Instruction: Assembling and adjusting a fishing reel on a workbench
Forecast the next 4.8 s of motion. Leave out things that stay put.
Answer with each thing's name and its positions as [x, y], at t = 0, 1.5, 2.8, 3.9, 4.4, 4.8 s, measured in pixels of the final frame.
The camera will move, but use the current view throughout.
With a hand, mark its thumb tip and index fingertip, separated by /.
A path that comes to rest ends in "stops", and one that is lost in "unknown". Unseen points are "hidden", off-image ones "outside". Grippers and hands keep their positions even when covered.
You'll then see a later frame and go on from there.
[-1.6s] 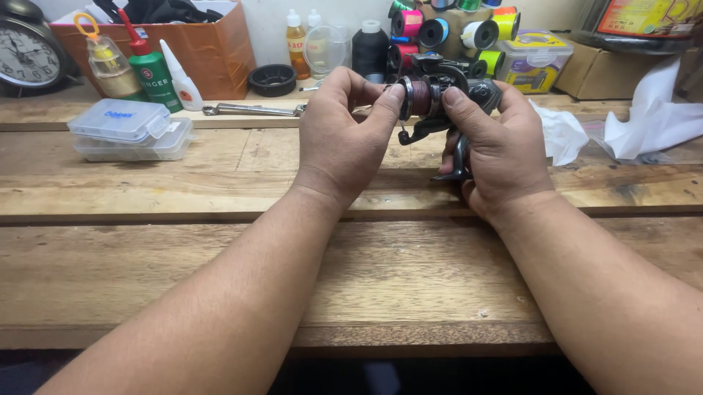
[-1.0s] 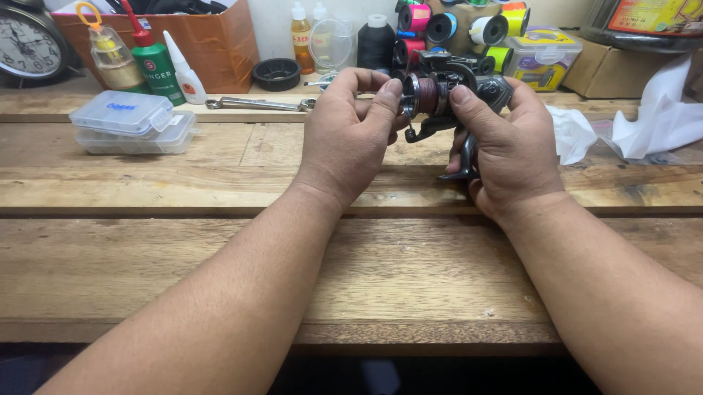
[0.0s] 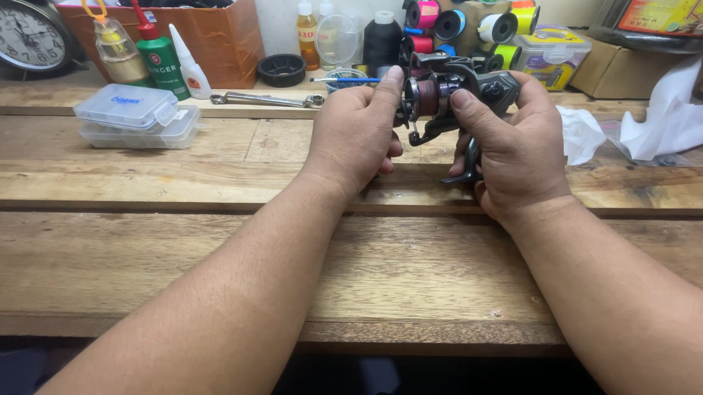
left hand: [395, 65]/[402, 122] [410, 96]/[397, 91] [417, 113]/[404, 99] [394, 117]/[399, 100] [401, 94]/[388, 116] [390, 95]/[389, 104]

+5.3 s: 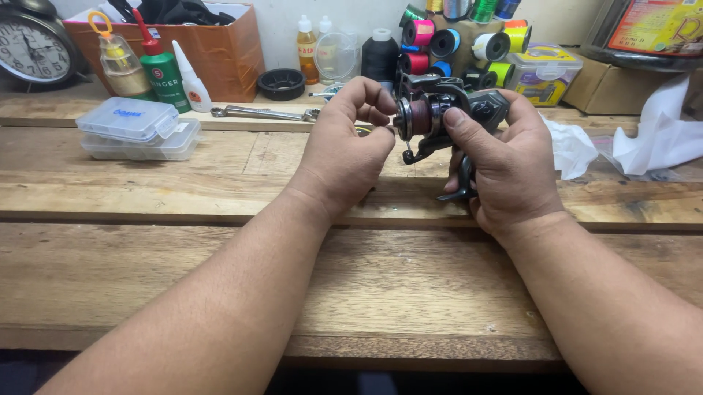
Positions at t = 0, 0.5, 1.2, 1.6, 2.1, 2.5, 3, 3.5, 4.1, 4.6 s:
left hand: [383, 135]/[391, 115] [397, 110]/[384, 134] [396, 123]/[391, 119] [384, 102]/[391, 125] [379, 135]/[389, 113] [392, 101]/[387, 134] [386, 118]/[381, 116] [384, 133]/[392, 114] [389, 113]/[386, 130] [378, 115]/[375, 125]

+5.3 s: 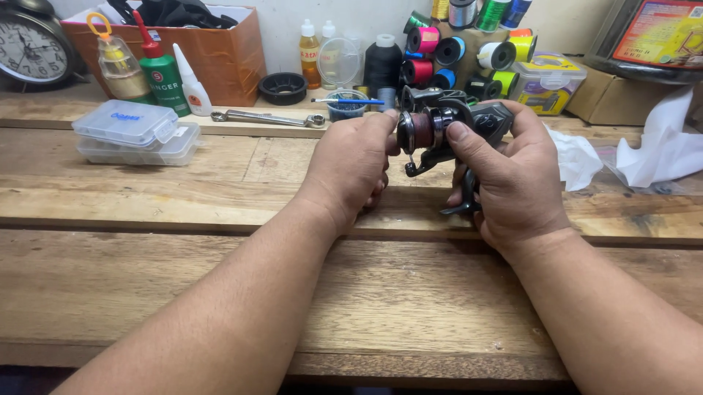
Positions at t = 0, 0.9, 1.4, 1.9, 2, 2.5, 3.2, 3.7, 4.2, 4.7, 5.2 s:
black spinning fishing reel: [450, 129] [451, 131] [456, 130] [453, 129] [450, 131] [452, 131] [456, 130] [454, 128] [451, 131] [465, 125] [460, 126]
left hand: [391, 110]/[396, 142] [395, 108]/[397, 148] [396, 147]/[403, 130] [400, 123]/[404, 140] [393, 107]/[381, 145] [397, 128]/[391, 141] [400, 145]/[401, 128] [395, 124]/[390, 136] [396, 132]/[391, 139] [410, 144]/[407, 125] [444, 157]/[430, 126]
right hand: [455, 124]/[478, 112] [456, 126]/[479, 114] [460, 123]/[481, 113] [458, 125]/[479, 112] [452, 130]/[480, 112] [457, 127]/[481, 110] [462, 125]/[479, 114] [458, 125]/[479, 111] [455, 129]/[482, 109] [472, 120]/[490, 109] [473, 116]/[484, 109]

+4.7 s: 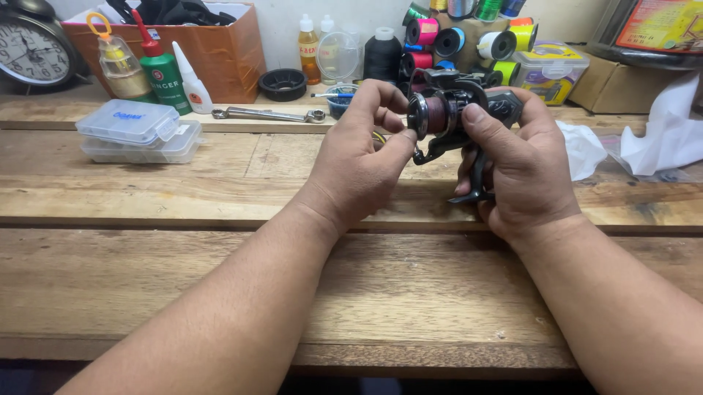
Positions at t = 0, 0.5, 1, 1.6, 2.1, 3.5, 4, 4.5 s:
black spinning fishing reel: [464, 114] [459, 115] [466, 108] [475, 108] [460, 122] [446, 89] [447, 87] [441, 94]
left hand: [408, 135]/[406, 116] [443, 146]/[428, 116] [449, 145]/[386, 80] [440, 127]/[428, 159] [412, 85]/[426, 105] [399, 131]/[395, 147] [412, 93]/[400, 101] [370, 67]/[381, 73]
right hand: [471, 108]/[489, 98] [471, 105]/[483, 97] [488, 95]/[490, 97] [554, 77]/[477, 103] [519, 80]/[479, 100] [497, 43]/[474, 54] [489, 52]/[473, 60] [485, 52]/[463, 57]

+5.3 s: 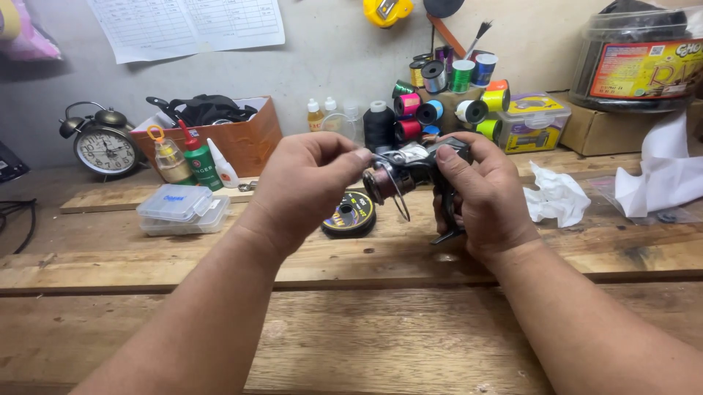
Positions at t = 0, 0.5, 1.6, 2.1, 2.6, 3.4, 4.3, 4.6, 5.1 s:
black spinning fishing reel: [414, 173] [431, 157] [419, 171] [422, 168] stops
left hand: [365, 158]/[371, 163] [414, 194]/[419, 215] [374, 146]/[377, 160] [369, 162]/[372, 170] [400, 198]/[392, 203] [375, 168]/[370, 180] [404, 184]/[391, 202] [377, 174]/[375, 177] [400, 197]/[384, 202]
right hand: [446, 144]/[438, 140] [476, 130]/[463, 127] [449, 144]/[441, 138] [457, 141]/[441, 138] [461, 137]/[446, 136] [456, 143]/[442, 148] stops

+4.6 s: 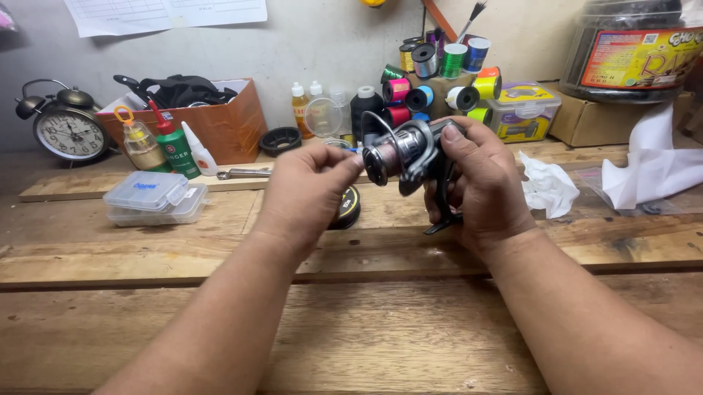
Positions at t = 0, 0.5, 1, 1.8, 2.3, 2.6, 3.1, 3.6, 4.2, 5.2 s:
left hand: [362, 161]/[361, 164] [387, 186]/[370, 192] [398, 188]/[382, 203] [402, 186]/[372, 200] [353, 140]/[352, 145] [361, 178]/[347, 175] [356, 117]/[360, 149] [388, 189]/[392, 214] [383, 189]/[384, 188] [359, 120]/[356, 142]
right hand: [447, 130]/[431, 132] [447, 128]/[436, 130] [441, 131]/[438, 136] [443, 133]/[439, 133] [448, 131]/[439, 126] [447, 133]/[436, 126] [438, 135]/[434, 130] [442, 134]/[439, 128] [455, 126]/[445, 124] [438, 136]/[433, 132]

